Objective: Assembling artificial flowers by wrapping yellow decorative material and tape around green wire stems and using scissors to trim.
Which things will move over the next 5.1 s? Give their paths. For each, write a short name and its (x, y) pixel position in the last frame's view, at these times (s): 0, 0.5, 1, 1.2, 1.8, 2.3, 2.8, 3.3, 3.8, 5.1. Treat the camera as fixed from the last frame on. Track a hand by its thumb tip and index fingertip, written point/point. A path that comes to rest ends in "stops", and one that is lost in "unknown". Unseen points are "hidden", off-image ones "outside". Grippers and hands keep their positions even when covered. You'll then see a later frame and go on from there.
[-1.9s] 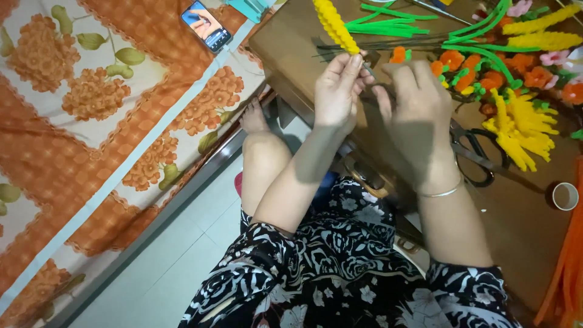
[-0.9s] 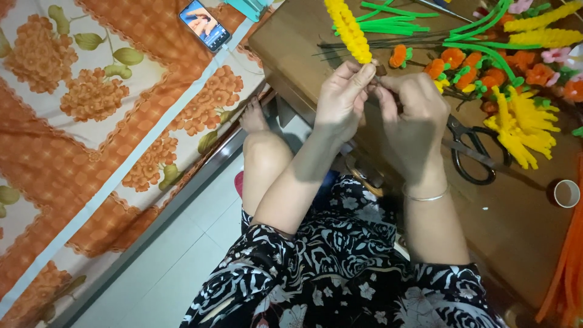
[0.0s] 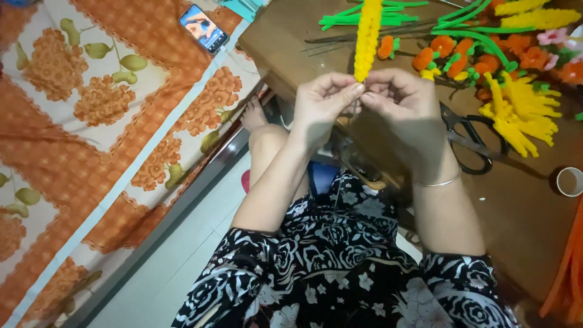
yellow pipe-cleaner flower spike on a wire stem: (366, 51) (380, 57) (378, 58) (393, 60) (405, 56) (403, 59) (404, 57) (412, 62) (409, 66) (412, 52)
left hand: (359, 86)/(357, 81) (370, 93)/(365, 85) (371, 94)/(368, 88) (377, 99)/(375, 94) (381, 101)/(375, 98) (381, 102)/(374, 99) (382, 103)/(375, 99) (383, 109)/(378, 104) (384, 110)/(380, 105) (388, 91)/(386, 88)
right hand: (358, 95)/(361, 73) (378, 91)/(375, 86) (382, 90)/(378, 89) (400, 70)/(403, 51) (394, 53)/(386, 47) (409, 43)/(391, 32) (384, 67)/(379, 51) (399, 60)/(394, 54) (432, 40)/(413, 24) (390, 78)/(394, 78)

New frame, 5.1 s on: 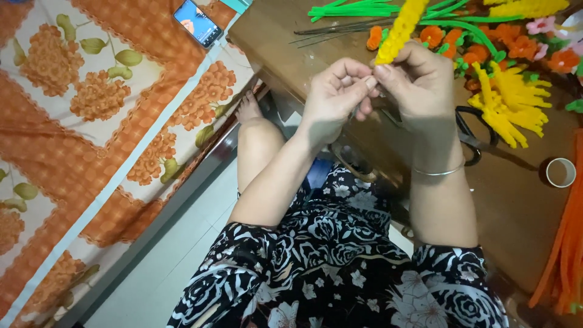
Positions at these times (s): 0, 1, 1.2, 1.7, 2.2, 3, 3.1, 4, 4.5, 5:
yellow pipe-cleaner flower spike on a wire stem: (394, 40) (393, 42) (392, 44) (389, 39) (410, 40) (408, 40) (406, 39) stops
left hand: (373, 80)/(371, 77) (360, 91)/(361, 87) (365, 89)/(362, 87) (364, 81)/(363, 79) (369, 85)/(371, 81) (372, 83)/(370, 83) (370, 83)/(367, 81) (371, 79)/(373, 75) (375, 82)/(375, 81) (379, 86)/(372, 88)
right hand: (373, 66)/(377, 66) (370, 70)/(369, 71) (369, 71)/(369, 74) (370, 83)/(376, 71) (372, 71)/(382, 70) (377, 74)/(376, 70) (374, 71)/(374, 70) (377, 70)/(377, 66) (381, 72)/(378, 54) (375, 72)/(377, 69)

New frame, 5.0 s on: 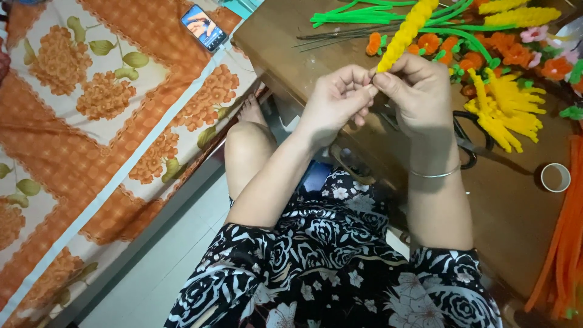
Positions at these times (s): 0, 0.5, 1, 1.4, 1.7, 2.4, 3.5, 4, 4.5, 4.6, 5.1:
yellow pipe-cleaner flower spike on a wire stem: (401, 42) (404, 47) (399, 45) (404, 49) (400, 45) (396, 46) (341, 16) (331, 27) (325, 52) (333, 55) (369, 40)
left hand: (377, 88)/(371, 90) (377, 89)/(369, 93) (375, 89)/(368, 94) (376, 93)/(369, 98) (375, 93)/(367, 96) (372, 94)/(365, 100) (345, 55)/(343, 54) (342, 67)/(335, 66) (342, 98)/(343, 92) (348, 104)/(349, 97) (388, 99)/(382, 88)
right hand: (373, 75)/(376, 72) (378, 82)/(377, 61) (375, 80)/(371, 71) (372, 79)/(370, 75) (372, 82)/(370, 69) (372, 79)/(373, 77) (376, 75)/(377, 68) (347, 98)/(344, 87) (346, 124)/(340, 120) (353, 127)/(346, 125) (375, 126)/(377, 113)

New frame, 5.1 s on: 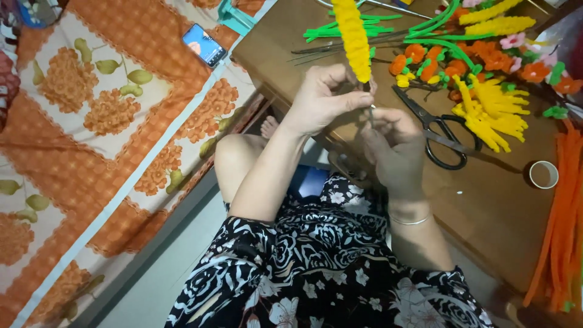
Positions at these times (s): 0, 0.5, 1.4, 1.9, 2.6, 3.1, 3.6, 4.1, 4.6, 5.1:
yellow pipe-cleaner flower spike on a wire stem: (357, 49) (359, 40) (370, 23) (381, 21) (404, 13) outside outside (361, 13) (349, 15) (362, 15)
left hand: (377, 101)/(371, 92) (380, 98)/(374, 93) (359, 71)/(357, 76) (367, 72)/(360, 78) (386, 63)/(378, 72) (367, 39)/(365, 45) (362, 46)/(360, 45) (363, 55)/(362, 57) (372, 61)/(366, 57) (365, 60)/(364, 56)
right hand: (367, 128)/(368, 115) (378, 114)/(369, 119) (381, 58)/(372, 56) (367, 54)/(361, 58) (390, 51)/(383, 48) (378, 81)/(377, 81) (365, 84)/(363, 87) (370, 87)/(361, 92) (374, 91)/(372, 90) (367, 90)/(368, 87)

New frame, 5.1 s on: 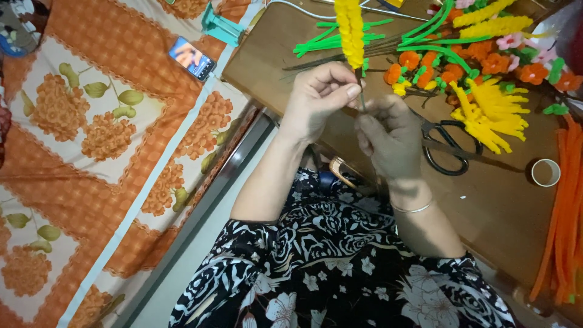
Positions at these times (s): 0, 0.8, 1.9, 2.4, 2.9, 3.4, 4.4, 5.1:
yellow pipe-cleaner flower spike on a wire stem: (353, 42) (356, 48) (381, 45) (379, 43) (390, 43) (385, 37) (416, 49) (436, 107)
left hand: (359, 88)/(358, 82) (362, 98)/(358, 94) (364, 94)/(361, 88) (377, 99)/(380, 87) (376, 100)/(374, 100) (373, 96)/(372, 94) (206, 53)/(204, 45) (174, 70)/(159, 60)
right hand: (363, 115)/(364, 112) (385, 89)/(371, 97) (361, 80)/(374, 83) (382, 71)/(383, 94) (377, 79)/(376, 90) (376, 74)/(374, 83) (389, 97)/(393, 105) (419, 128)/(417, 125)

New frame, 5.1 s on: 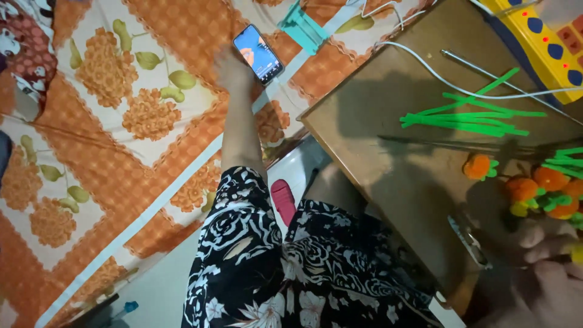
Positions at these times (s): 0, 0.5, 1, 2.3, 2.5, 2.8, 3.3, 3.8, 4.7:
yellow pipe-cleaner flower spike on a wire stem: (574, 255) outside outside outside outside outside outside outside outside
left hand: (240, 62)/(226, 47) (318, 148)/(331, 134) (253, 83)/(250, 76) (265, 98)/(256, 83) (276, 98)/(272, 89) (278, 111)/(284, 105) (496, 224)/(514, 212) (580, 286)/(574, 260) (559, 263)/(552, 260)
right hand: (533, 265)/(534, 263) (543, 233)/(543, 233) (554, 247)/(565, 234) (537, 234)/(531, 233) (541, 243)/(532, 234) (532, 231)/(530, 234) (498, 200)/(515, 229) outside/(577, 249) (575, 278)/(582, 268)

